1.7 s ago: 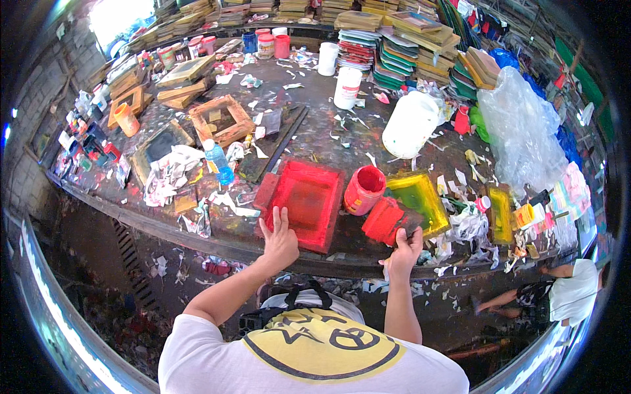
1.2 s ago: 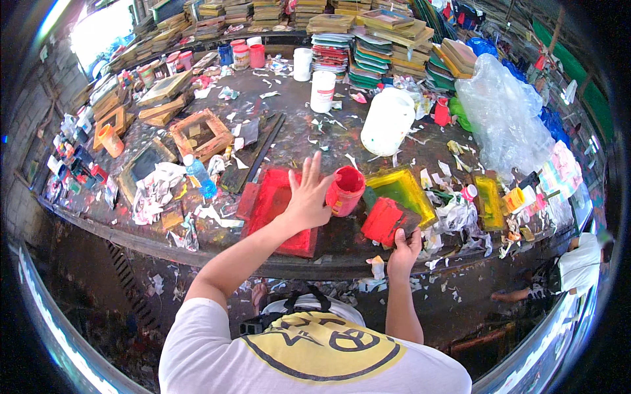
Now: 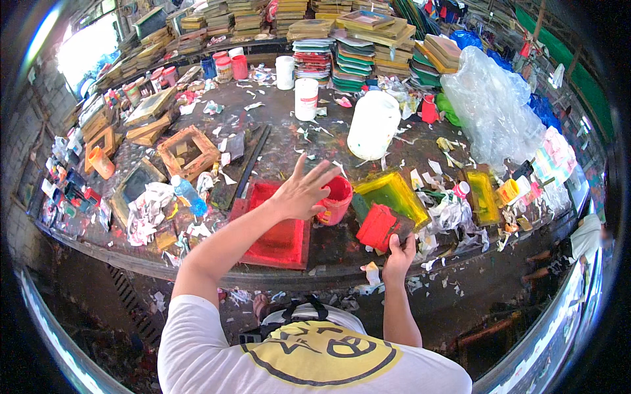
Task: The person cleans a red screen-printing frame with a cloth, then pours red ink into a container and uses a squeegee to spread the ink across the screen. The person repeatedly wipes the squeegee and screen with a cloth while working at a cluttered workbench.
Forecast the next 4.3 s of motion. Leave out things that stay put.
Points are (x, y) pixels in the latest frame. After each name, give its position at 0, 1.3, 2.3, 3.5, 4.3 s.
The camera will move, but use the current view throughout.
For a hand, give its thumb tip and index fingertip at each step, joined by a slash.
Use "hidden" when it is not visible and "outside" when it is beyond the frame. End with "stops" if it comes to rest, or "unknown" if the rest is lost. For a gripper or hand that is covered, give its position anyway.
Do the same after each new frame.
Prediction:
red-inked squeegee with dark handle: (383, 229) (361, 228) (381, 231) (378, 224) (333, 219)
left hand: (322, 209)/(325, 195) (291, 269)/(292, 261) (320, 210)/(331, 193) (326, 212)/(334, 197) (277, 242)/(276, 229)
right hand: (394, 235)/(397, 228) (374, 231)/(375, 228) (393, 236)/(396, 230) (390, 228)/(392, 222) (346, 220)/(347, 214)

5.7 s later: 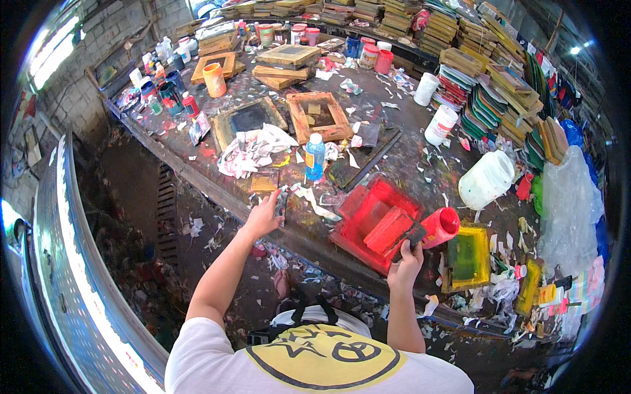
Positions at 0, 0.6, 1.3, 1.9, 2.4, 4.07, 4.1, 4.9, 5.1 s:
red-inked squeegee with dark handle: (394, 233) (406, 250) (389, 246) (375, 248) (403, 264) (379, 248) (375, 246) (366, 209) (380, 212)
small ink-stained cloth scrap: (281, 203) (315, 199) (319, 208) (329, 204) (339, 201) (328, 215) (332, 214) (347, 215) (350, 230)
left hand: (274, 215)/(277, 191) (323, 217)/(325, 203) (323, 222)/(325, 209) (326, 205)/(320, 206) (337, 210)/(335, 190) (321, 222)/(327, 216) (323, 220)/(328, 214) (346, 243)/(358, 228) (341, 253)/(358, 241)
right hand: (406, 240)/(409, 232) (417, 255)/(419, 251) (399, 256)/(402, 253) (384, 256)/(388, 253) (410, 271)/(413, 268) (393, 248)/(392, 246) (389, 246)/(389, 243) (376, 220)/(378, 222) (395, 215)/(395, 219)

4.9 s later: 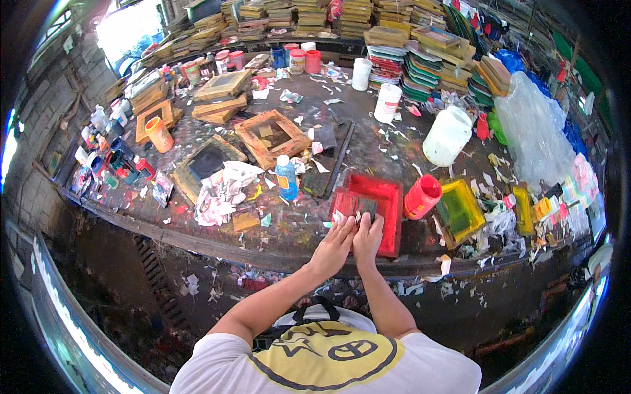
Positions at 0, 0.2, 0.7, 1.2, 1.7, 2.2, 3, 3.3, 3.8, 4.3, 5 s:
red-inked squeegee with dark handle: (353, 207) (366, 205) (362, 203) (370, 202) (368, 199) (376, 196) (367, 198) (369, 198) (368, 193) (352, 211) (363, 202)
small ink-stained cloth scrap: (338, 219) (346, 231) (345, 181) (342, 194) (349, 181) (352, 184) (341, 177) (349, 175) (333, 199) (330, 201) (335, 235)
left hand: (348, 245)/(353, 227) (346, 255)/(357, 238) (341, 194)/(348, 179) (355, 218)/(358, 201) (351, 207)/(358, 187) (367, 206)/(370, 182) (336, 184)/(336, 171) (343, 197)/(345, 172) (322, 193)/(323, 182) (333, 193)/(329, 183) (335, 221)/(329, 208)
right hand: (366, 213)/(368, 214) (382, 202)/(382, 205) (373, 204)/(374, 201) (376, 205)/(377, 204) (371, 203)/(374, 201) (375, 197)/(373, 198) (387, 192)/(382, 195) (383, 195)/(377, 198) (390, 185)/(384, 190) (368, 200)/(362, 206) (378, 196)/(380, 198)

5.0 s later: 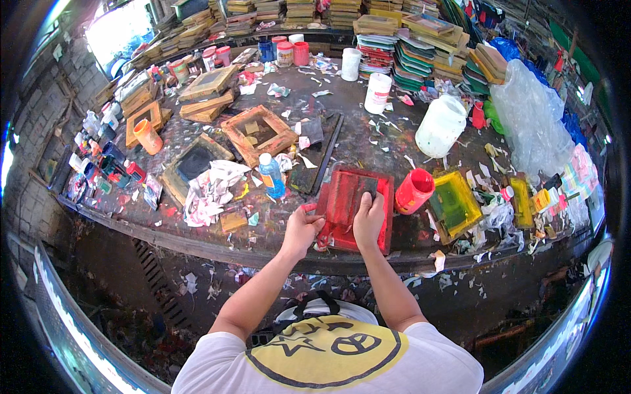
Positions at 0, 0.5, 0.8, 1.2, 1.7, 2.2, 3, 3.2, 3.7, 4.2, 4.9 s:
red-inked squeegee with dark handle: (351, 199) (348, 211) (339, 214) (337, 218) (333, 220) (334, 202) (336, 198) (326, 200) (310, 175) (300, 186) (300, 186)
small ink-stained cloth scrap: (322, 234) (322, 233) (306, 211) (317, 204) (310, 215) (311, 245) (315, 231) (299, 224) (292, 226) stops
left hand: (322, 220)/(317, 206) (324, 223)/(327, 214) (304, 206)/(305, 195) (305, 217)/(320, 203) (320, 214)/(326, 205) (309, 234)/(313, 226) (308, 246)/(311, 238) (291, 235)/(294, 226) (270, 234)/(273, 225) (298, 230)/(301, 224) (337, 203)/(312, 177)
right hand: (365, 193)/(368, 195) (360, 216)/(371, 203) (357, 212)/(364, 201) (354, 211)/(359, 202) (351, 207)/(337, 209) (352, 201)/(349, 201) (353, 196)/(352, 194) (339, 196)/(341, 195) (315, 165)/(325, 164) (348, 177)/(354, 172) (379, 230)/(384, 229)

